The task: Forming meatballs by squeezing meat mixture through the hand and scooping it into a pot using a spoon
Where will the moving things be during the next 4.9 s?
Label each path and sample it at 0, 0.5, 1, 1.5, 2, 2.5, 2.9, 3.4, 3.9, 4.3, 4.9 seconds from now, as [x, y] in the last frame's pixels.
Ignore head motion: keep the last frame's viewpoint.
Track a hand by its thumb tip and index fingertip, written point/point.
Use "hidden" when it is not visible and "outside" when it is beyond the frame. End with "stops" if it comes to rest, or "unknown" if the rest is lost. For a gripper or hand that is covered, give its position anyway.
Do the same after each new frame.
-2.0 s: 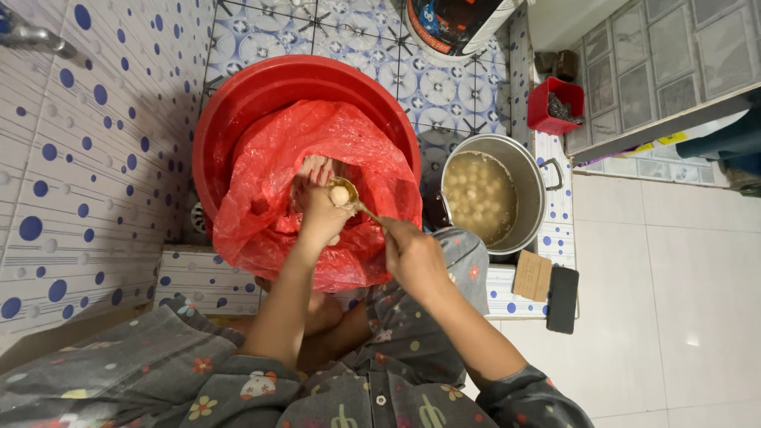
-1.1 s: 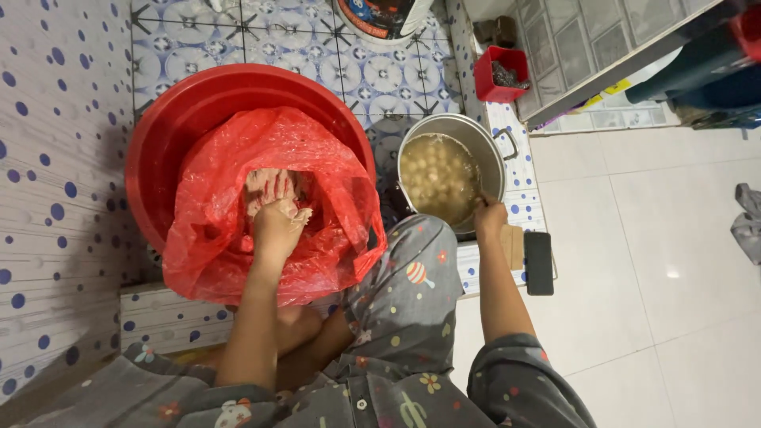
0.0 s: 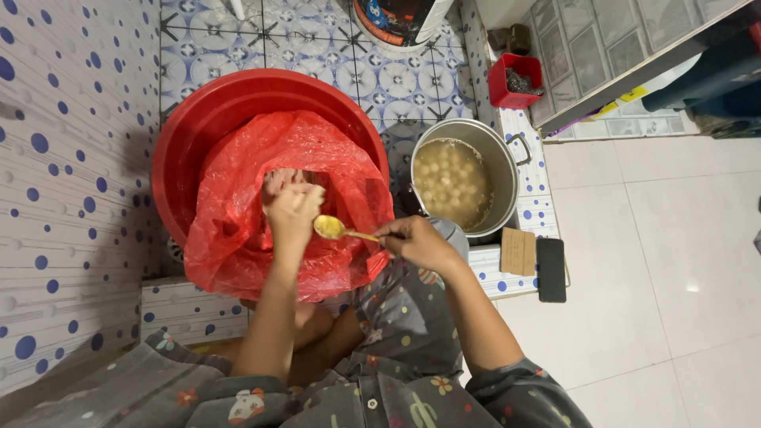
gold spoon: [351, 233] [356, 202] [360, 198] [358, 197] [338, 201] [380, 146] [356, 182] [326, 198] [338, 223] [465, 204] [489, 207]
handful of meat paste: [302, 202] [296, 198] [295, 204] [303, 201] [296, 200] [292, 203] [296, 202] [303, 213] [297, 217] [302, 213] [300, 208]
pale meatball: hidden hidden hidden hidden hidden hidden hidden [298, 201] [318, 212] [448, 184] hidden
left hand: [321, 190]/[313, 187] [319, 189]/[307, 194] [320, 195]/[308, 199] [333, 198]/[322, 186] [307, 196]/[304, 202] [321, 202]/[305, 207] [322, 191]/[312, 190] [330, 207]/[317, 208] [320, 214]/[319, 208] [323, 206]/[305, 177] [322, 202]/[305, 210]
right hand: [385, 244]/[373, 240] [374, 224]/[368, 215] [376, 220]/[371, 211] [374, 219]/[370, 211] [363, 219]/[354, 209] [395, 176]/[392, 161] [379, 208]/[371, 196] [369, 229]/[352, 218] [370, 240]/[362, 233] [474, 216]/[473, 211] [499, 217]/[494, 210]

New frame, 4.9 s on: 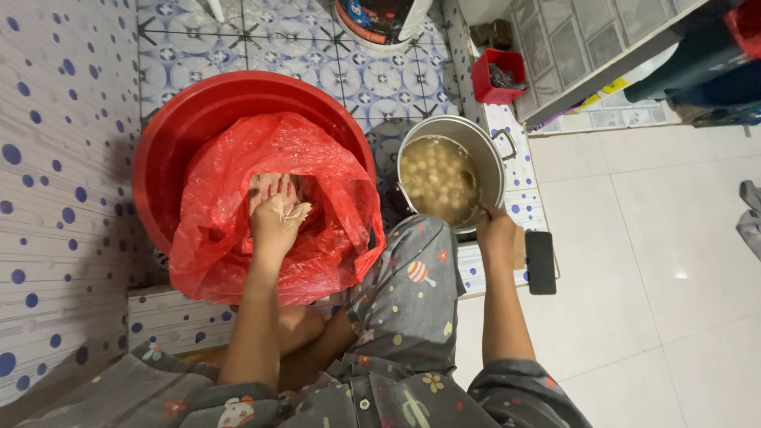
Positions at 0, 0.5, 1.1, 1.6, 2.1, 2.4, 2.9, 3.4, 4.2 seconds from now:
gold spoon: [476, 203] [335, 239] [348, 211] [363, 201] [360, 202] [360, 201] [360, 199] [326, 201] [340, 210]
handful of meat paste: [285, 210] [303, 213] [269, 212] [283, 204] [283, 206] [283, 205] [283, 207] [284, 206] [290, 221]
pale meatball: hidden hidden hidden hidden hidden hidden [280, 196] [282, 198] [320, 200]
left hand: [307, 204]/[291, 213] [321, 205]/[317, 192] [281, 187]/[268, 193] [291, 195]/[295, 197] [311, 203]/[298, 213] [304, 193]/[302, 197] [319, 205]/[298, 204] [315, 210]/[300, 199] [304, 221]/[301, 219]
right hand: [486, 213]/[481, 206] [359, 247]/[350, 243] [376, 231]/[366, 223] [392, 221]/[384, 213] [389, 222]/[381, 213] [389, 221]/[381, 213] [387, 220]/[380, 211] [368, 232]/[354, 221] [376, 230]/[363, 225]

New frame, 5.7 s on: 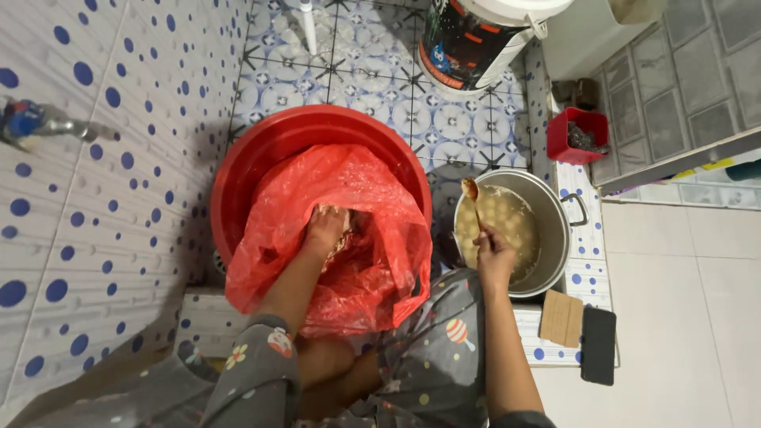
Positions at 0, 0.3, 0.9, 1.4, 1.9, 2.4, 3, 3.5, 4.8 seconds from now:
gold spoon: [477, 209] [473, 206] [469, 204] [488, 203] [339, 264] [408, 255] [392, 262] [401, 259] [403, 252]
handful of meat paste: [337, 232] [334, 220] [339, 229] [338, 226] [330, 237] [326, 262] [322, 258] [332, 246] [328, 228]
left hand: [344, 216]/[345, 206] [338, 222]/[338, 214] [334, 217]/[334, 200] [338, 236]/[335, 209] [345, 234]/[340, 220] [345, 250]/[337, 237] [344, 240]/[330, 237] [349, 236]/[339, 230] [354, 226]/[346, 212]
right hand: [484, 233]/[481, 224] [481, 230]/[479, 222] [478, 230]/[477, 222] [476, 232]/[478, 225] [366, 285]/[355, 273] [424, 289]/[418, 276] [411, 296]/[406, 282] [416, 292]/[411, 280] [418, 287]/[414, 275]

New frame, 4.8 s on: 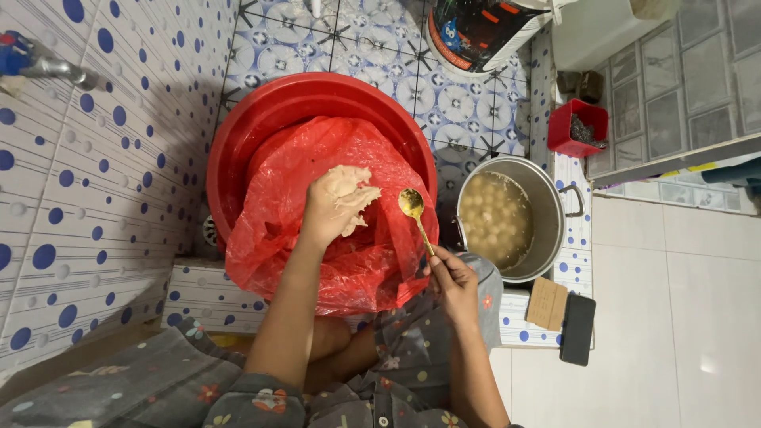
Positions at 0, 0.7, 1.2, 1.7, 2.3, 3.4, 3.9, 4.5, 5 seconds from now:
gold spoon: [420, 225] [420, 223] [421, 223] [426, 201] [390, 204] [523, 255] [497, 238] [488, 216] [461, 212]
handful of meat paste: [348, 195] [344, 195] [354, 184] [360, 186] [357, 204] [332, 212] [340, 214] [357, 224] [350, 226]
pale meatball: hidden hidden [353, 171] [357, 180] [370, 190] hidden hidden hidden hidden
left hand: [375, 195]/[367, 180] [371, 193]/[367, 186] [379, 186]/[358, 189] [387, 192]/[381, 184] [377, 204]/[373, 200] [335, 224]/[328, 201] [351, 229]/[350, 213] [344, 189]/[354, 209] [354, 200]/[351, 206]
right hand: [433, 260]/[428, 248] [435, 258]/[430, 245] [436, 258]/[431, 246] [447, 242]/[438, 227] [418, 238]/[405, 226] [526, 276]/[525, 269] [508, 250]/[504, 247] [492, 247]/[492, 233] [466, 241]/[466, 230]

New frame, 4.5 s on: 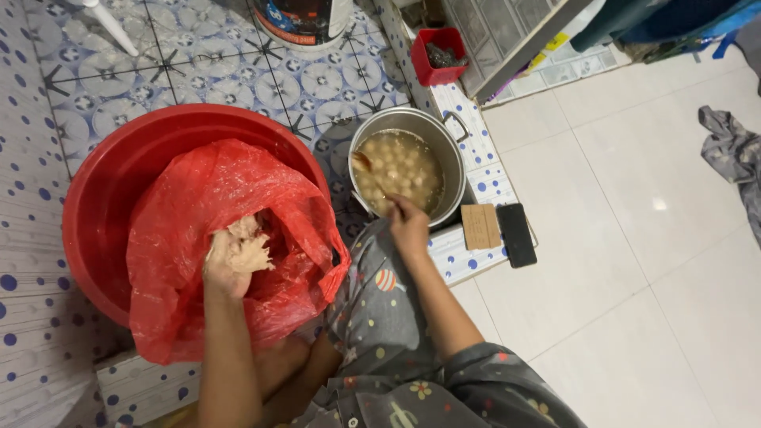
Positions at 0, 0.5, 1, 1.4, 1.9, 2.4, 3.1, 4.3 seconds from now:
gold spoon: [376, 181] [348, 189] [348, 188] [346, 189] [344, 187] [262, 208] [288, 223] [448, 197]
handful of meat paste: [243, 251] [239, 255] [219, 256] [237, 250] [238, 245] [228, 235] [252, 232] [256, 252]
pale meatball: hidden hidden hidden hidden [223, 235] [220, 228] [264, 214] hidden
left hand: [211, 225]/[231, 239] [229, 229]/[228, 237] [241, 232]/[220, 239] [235, 230]/[241, 234] [251, 231]/[238, 235] [253, 226]/[240, 216] [263, 226]/[261, 220] [258, 229]/[262, 236]
right hand: [393, 207]/[387, 194] [367, 213]/[361, 203] [368, 211]/[361, 201] [369, 211]/[362, 202] [369, 208]/[362, 201] [311, 232]/[290, 226] [322, 234]/[315, 229] [452, 226]/[452, 216]

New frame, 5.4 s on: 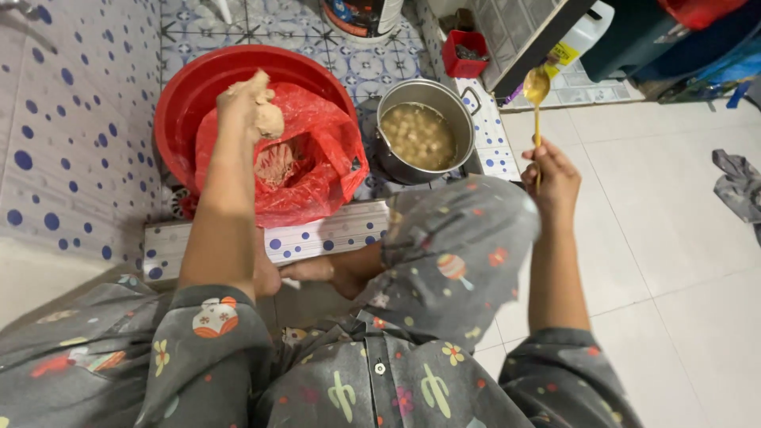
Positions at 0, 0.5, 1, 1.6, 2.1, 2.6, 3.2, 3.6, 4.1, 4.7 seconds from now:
gold spoon: [537, 119] [513, 113] [456, 84] [335, 60] [302, 67] [294, 76] [391, 117] [434, 147] [322, 138] [344, 140]
handful of meat paste: [262, 111] [267, 94] [280, 100] [288, 118] [280, 108] [294, 141] [291, 150] [290, 144] [286, 125] [285, 147]
pale meatball: hidden hidden hidden hidden hidden [282, 118] [372, 103] hidden hidden hidden
left hand: [262, 72]/[262, 82] [269, 42]/[261, 60] [294, 80]/[278, 81] [302, 104]/[294, 101] [302, 101]/[293, 92] [305, 123]/[299, 125] [301, 134]/[294, 139] [307, 134]/[298, 141] [285, 106]/[284, 103] [299, 135]/[286, 136]
right hand: [536, 148]/[535, 139] [522, 140]/[512, 131] [477, 118]/[467, 110] [365, 81]/[358, 74] [333, 90]/[323, 78] [324, 97]/[313, 88] [408, 130]/[405, 126] [441, 161]/[441, 158] [346, 141]/[336, 142] [369, 149]/[360, 145]

